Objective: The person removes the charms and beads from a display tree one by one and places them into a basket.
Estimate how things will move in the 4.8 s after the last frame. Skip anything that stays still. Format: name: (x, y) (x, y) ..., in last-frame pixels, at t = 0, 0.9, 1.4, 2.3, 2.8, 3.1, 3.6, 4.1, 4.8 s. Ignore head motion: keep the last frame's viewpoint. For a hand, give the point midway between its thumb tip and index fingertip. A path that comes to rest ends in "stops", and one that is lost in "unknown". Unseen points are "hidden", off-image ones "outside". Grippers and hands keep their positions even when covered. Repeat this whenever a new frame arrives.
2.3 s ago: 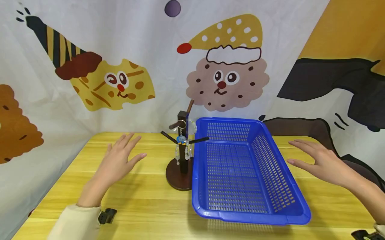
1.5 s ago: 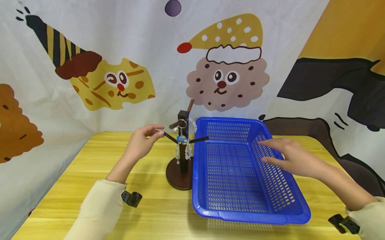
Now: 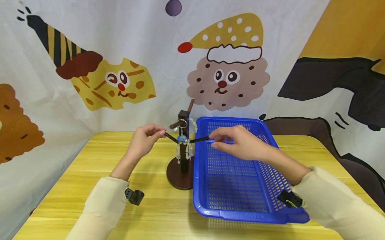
blue charm keychain: (182, 136) (182, 136) (182, 136) (183, 135) (180, 138) (178, 138) (176, 141) (183, 144) (214, 138)
right hand: (212, 144) (189, 130) (187, 129) (187, 129) (185, 131) (183, 131) (180, 134) (190, 138) (221, 132)

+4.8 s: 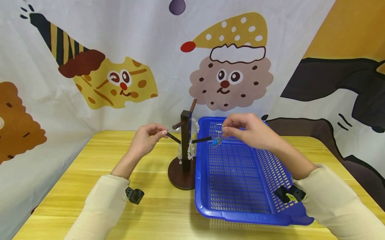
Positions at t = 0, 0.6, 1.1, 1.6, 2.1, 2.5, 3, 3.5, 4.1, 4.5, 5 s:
blue charm keychain: (217, 139) (227, 145) (222, 153) (218, 159) (214, 164) stops
right hand: (224, 132) (233, 139) (227, 147) (225, 151) (224, 150) (217, 153) (202, 158) (192, 160) (193, 163) (196, 163) (200, 160)

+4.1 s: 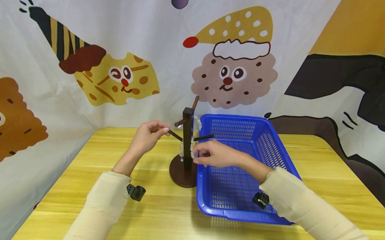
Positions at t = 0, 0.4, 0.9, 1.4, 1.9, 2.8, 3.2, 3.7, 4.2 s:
clear bead bracelet: (194, 147) (194, 147) (197, 148) (201, 148) (205, 146) (212, 142) (216, 141) (220, 142) (226, 142)
right hand: (195, 161) (198, 162) (202, 158) (207, 156) (211, 154) (221, 145) (224, 143) (228, 143) (233, 143)

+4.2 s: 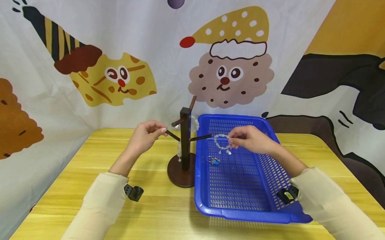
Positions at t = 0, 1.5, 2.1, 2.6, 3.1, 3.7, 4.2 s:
clear bead bracelet: (223, 142) (226, 148) (219, 159) stops
right hand: (230, 142) (232, 147) (230, 143) (222, 143) (215, 140) (211, 139) (211, 139)

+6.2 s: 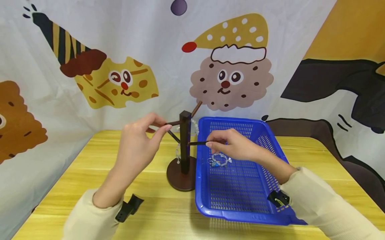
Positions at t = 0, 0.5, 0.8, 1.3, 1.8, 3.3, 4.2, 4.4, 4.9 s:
clear bead bracelet: (194, 127) (194, 127) (194, 127) (194, 127) (194, 127) (194, 127) (187, 132) (188, 131) (191, 130)
left hand: (170, 127) (160, 122) (158, 120) (156, 112) (154, 110) stops
right hand: (209, 147) (203, 153) (200, 155) (193, 158) (185, 159) (190, 142) (189, 146) (190, 146) (197, 144)

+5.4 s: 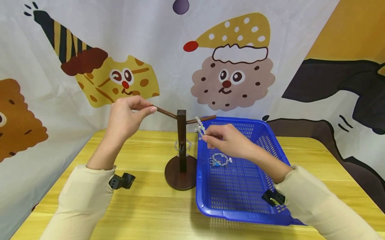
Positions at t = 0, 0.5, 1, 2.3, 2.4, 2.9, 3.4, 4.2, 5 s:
clear bead bracelet: (200, 127) (206, 126) (213, 126) (220, 130) (224, 135) (226, 136) (228, 142) (226, 152) (216, 168)
right hand: (206, 142) (212, 141) (218, 139) (228, 131) (228, 130) (232, 132) (233, 139) (231, 150) (229, 152)

